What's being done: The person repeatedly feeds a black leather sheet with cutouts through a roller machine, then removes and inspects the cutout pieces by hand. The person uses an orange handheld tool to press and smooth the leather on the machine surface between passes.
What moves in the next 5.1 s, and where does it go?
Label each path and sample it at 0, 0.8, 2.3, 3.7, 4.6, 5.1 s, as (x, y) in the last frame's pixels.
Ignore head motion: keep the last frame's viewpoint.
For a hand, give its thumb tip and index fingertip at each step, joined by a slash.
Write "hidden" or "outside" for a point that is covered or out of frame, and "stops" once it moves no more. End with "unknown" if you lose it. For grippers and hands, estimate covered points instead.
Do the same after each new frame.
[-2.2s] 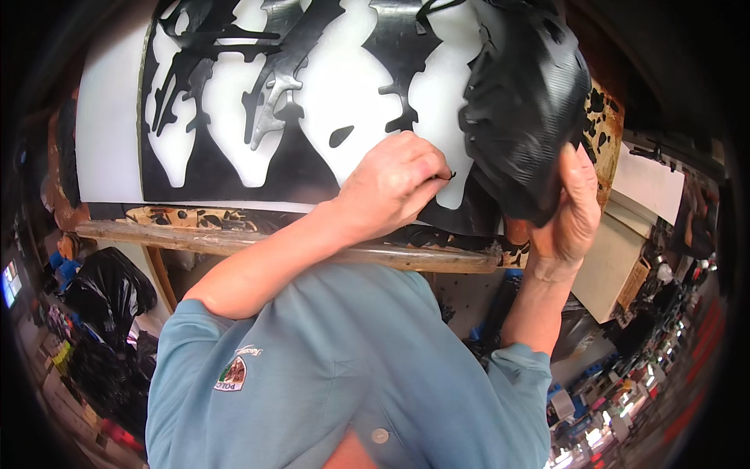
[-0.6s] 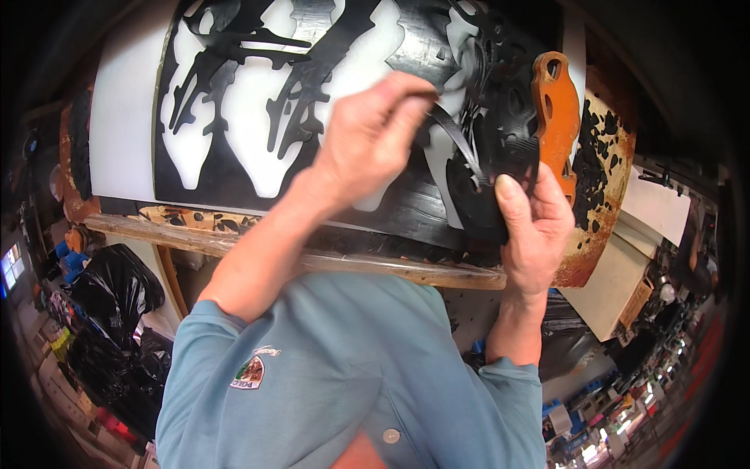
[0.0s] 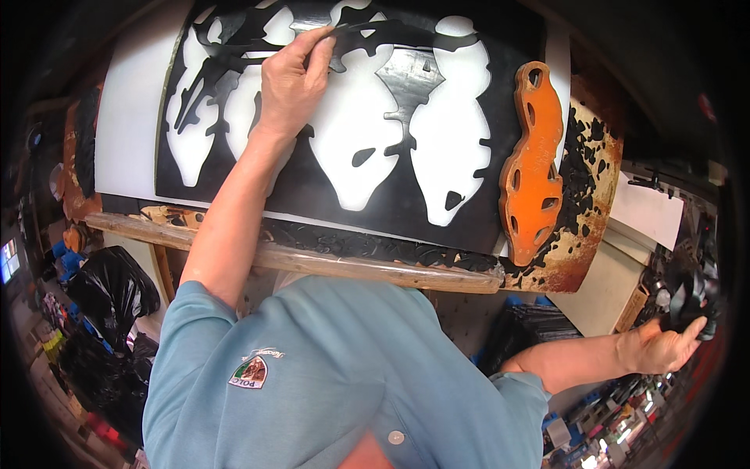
bunch of black leather cutout pieces: (687, 300) (394, 168) (388, 179) (388, 174) (328, 236) (72, 170)
left hand: (332, 44)/(333, 30) (348, 215)/(374, 206) (329, 216)/(368, 207) (349, 231)/(387, 241) (296, 232)/(362, 258) (42, 166)/(61, 159)
right hand: (701, 317)/(705, 304) (360, 303)/(361, 259) (391, 279)/(398, 248) (374, 263)/(362, 228) (339, 296)/(276, 264) (378, 109)/(366, 99)

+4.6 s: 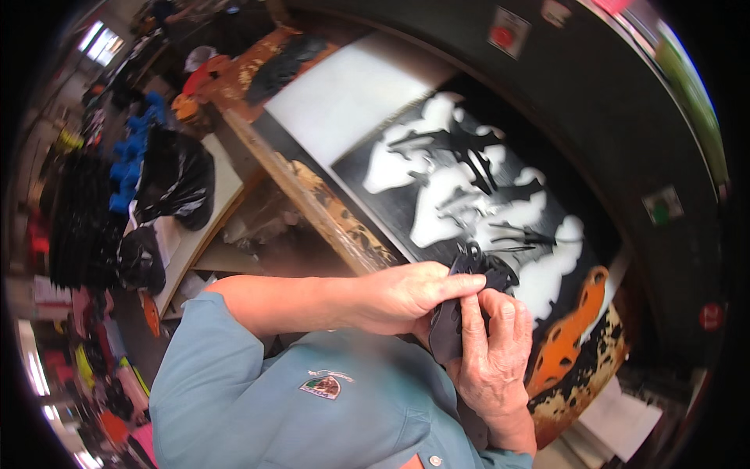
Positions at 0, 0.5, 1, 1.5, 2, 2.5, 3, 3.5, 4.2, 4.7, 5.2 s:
orange cutting die: (570, 334) (570, 334) (570, 334) (570, 334) (570, 334) (572, 318) (630, 380) (586, 347) (574, 317) stops
bunch of black leather cutout pieces: (466, 293) (388, 100) (291, 49) (290, 56) stops
large black leather sheet with cutouts: (475, 205) (475, 205) (475, 205) (475, 205) (475, 205) (493, 221) (495, 233) (459, 258) (484, 203) stops
left hand: (476, 276)/(481, 316) (375, 64)/(391, 85) (273, 45)/(282, 53) (257, 61)/(257, 66) (444, 318)/(479, 298) (440, 303)/(471, 290) (441, 312)/(459, 305) (391, 378)/(386, 370) (375, 251)/(403, 215) (378, 215)/(384, 195) (396, 187)/(411, 158)
right hand: (455, 329)/(467, 282) (519, 246)/(514, 236) (495, 265)/(497, 260) (485, 265)/(488, 258) (531, 340)/(575, 343) (525, 353)/(572, 339) (605, 446)/(627, 379) (601, 379)/(599, 343) (531, 347)/(575, 339) (530, 350)/(574, 341) (531, 354)/(575, 341)

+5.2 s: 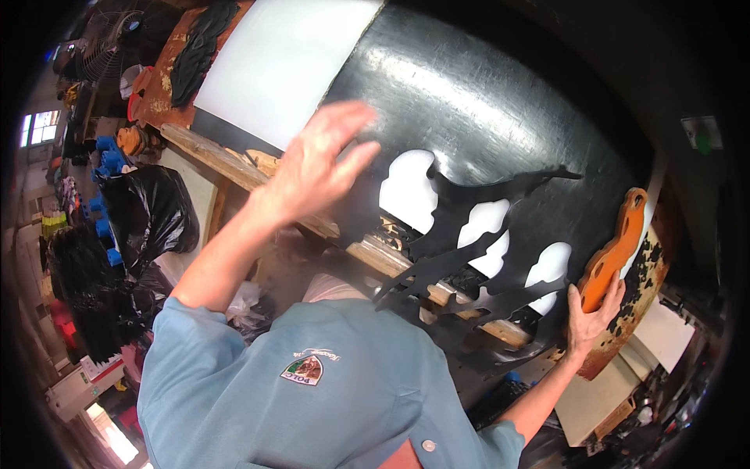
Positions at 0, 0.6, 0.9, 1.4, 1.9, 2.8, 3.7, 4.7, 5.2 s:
orange cutting die: (615, 250) (630, 181) (514, 112) (517, 133) (461, 72) (448, 68) (410, 96) hidden hidden
sliding press table with white cutting board: (416, 135) (416, 135) (416, 135) (416, 135) (416, 135) (416, 135) (420, 137) (380, 130) (357, 136)
left hand: (372, 153)/(377, 111) (380, 167)/(374, 111) (365, 164)/(371, 113) (354, 125)/(372, 87) (378, 120)/(393, 81) (390, 108)/(402, 80) (335, 174)/(327, 175) (324, 131)/(319, 129) (329, 133)/(322, 134)
right hand: (574, 289)/(618, 271) (567, 295)/(623, 245) (471, 181)/(522, 136) (476, 214)/(522, 164) (425, 136)/(480, 97) (408, 124)/(456, 83) (432, 202)/(442, 194) (597, 286)/(581, 278) (557, 248)/(558, 247)

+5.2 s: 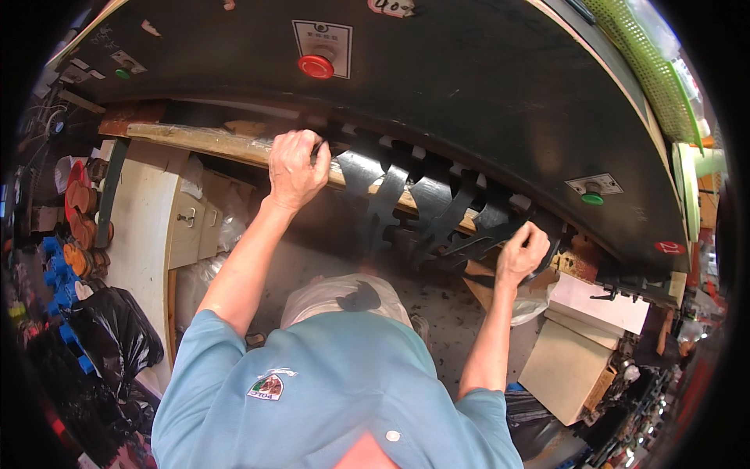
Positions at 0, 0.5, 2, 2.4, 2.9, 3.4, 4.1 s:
orange cutting die: hidden hidden (373, 259) (395, 257) (426, 284) (462, 300) (491, 310)
large black leather sheet with cutouts: (428, 199) (428, 199) (428, 199) (428, 199) (428, 199) (428, 199) (404, 264)
sliding press table with white cutting board: (352, 147) (357, 146) (333, 238) stops
left hand: (323, 145)/(318, 144) (327, 142)/(319, 143) (334, 288)/(328, 254) (324, 298)/(318, 297) (325, 293)/(320, 251) (358, 287)/(360, 240) (455, 283)/(470, 260)
right hand: (529, 225)/(529, 224) (517, 225)/(520, 223) (362, 305)/(395, 238) (400, 299)/(403, 240) (403, 325)/(449, 273) (449, 336)/(483, 286) (476, 333)/(507, 297)

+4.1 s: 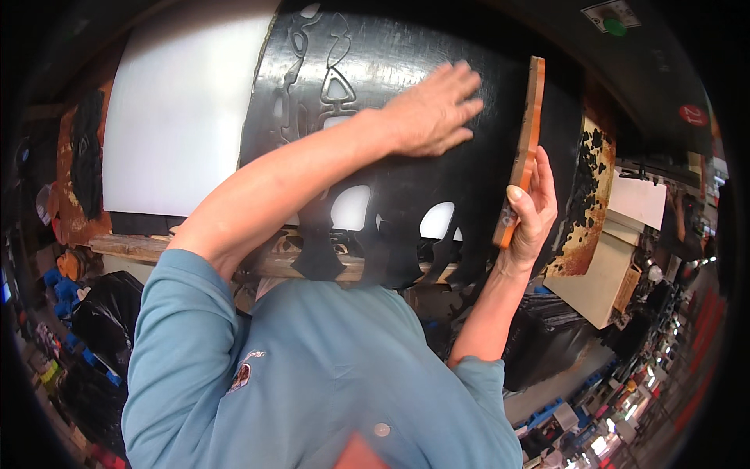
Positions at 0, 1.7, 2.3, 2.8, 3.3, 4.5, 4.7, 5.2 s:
orange cutting die: (524, 150) (402, 109) (382, 124) hidden hidden (413, 190) (457, 203) (490, 208)
sliding press table with white cutting board: (328, 135) (328, 135) (320, 159) (326, 186) (320, 174) (330, 194) stops
left hand: (470, 133)/(480, 104) (329, 225)/(326, 216) (333, 218)/(324, 225) (338, 195)/(323, 203) (337, 190)/(322, 196) (360, 223)/(357, 188) (368, 228)/(362, 191) (398, 251)/(397, 209)
right hand: (512, 184)/(534, 147) (416, 175)/(460, 130) (582, 177)/(572, 169) (522, 184)/(521, 183) (506, 179)/(507, 176) (390, 242)/(424, 180) (448, 258)/(462, 182) (493, 260)/(495, 192)

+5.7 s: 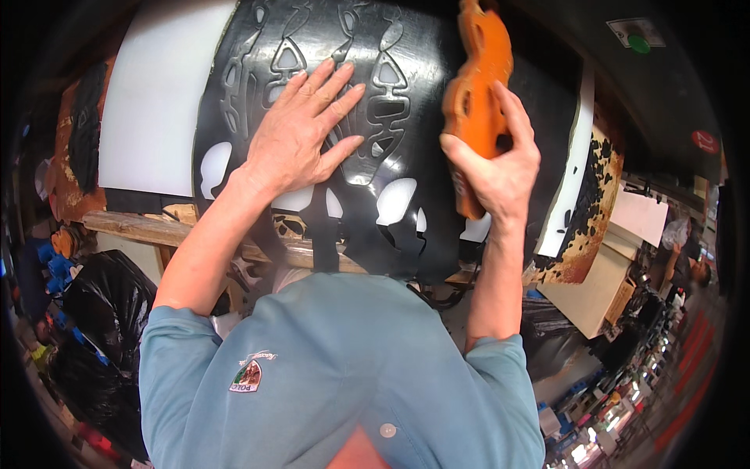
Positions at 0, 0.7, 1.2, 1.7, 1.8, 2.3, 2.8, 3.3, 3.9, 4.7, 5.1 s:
orange cutting die: (477, 103) (453, 94) (446, 113) (446, 113) (446, 113) (446, 113) (446, 113) (446, 113) (446, 76) (504, 98) (533, 127)
large black leather sheet with cutouts: (387, 129) (381, 123) (381, 123) (381, 123) (381, 123) (381, 123) (381, 123) (381, 123) (381, 123) (381, 117) (356, 122)
sliding press table with white cutting board: (340, 117) (340, 117) (342, 135) (333, 172) (334, 177) (347, 199) (348, 178) (347, 140) (337, 98) stops
left hand: (349, 137)/(361, 85) (349, 135)/(360, 86) (344, 243)/(340, 247) (344, 218)/(331, 231) (345, 212)/(331, 225) (362, 201)/(343, 209) (365, 194)/(343, 199) (363, 210)/(344, 221) (376, 118)/(375, 92) (448, 150)/(452, 95) (388, 124)/(396, 71)
right hand: (445, 143)/(493, 89) (422, 139)/(466, 85) (497, 220)/(500, 213) (586, 225)/(579, 230) (613, 210)/(607, 204) (526, 209)/(531, 210) (528, 208)/(540, 203) (587, 178)/(590, 176) (417, 148)/(464, 85) (515, 146)/(509, 94) (519, 170)/(544, 126)

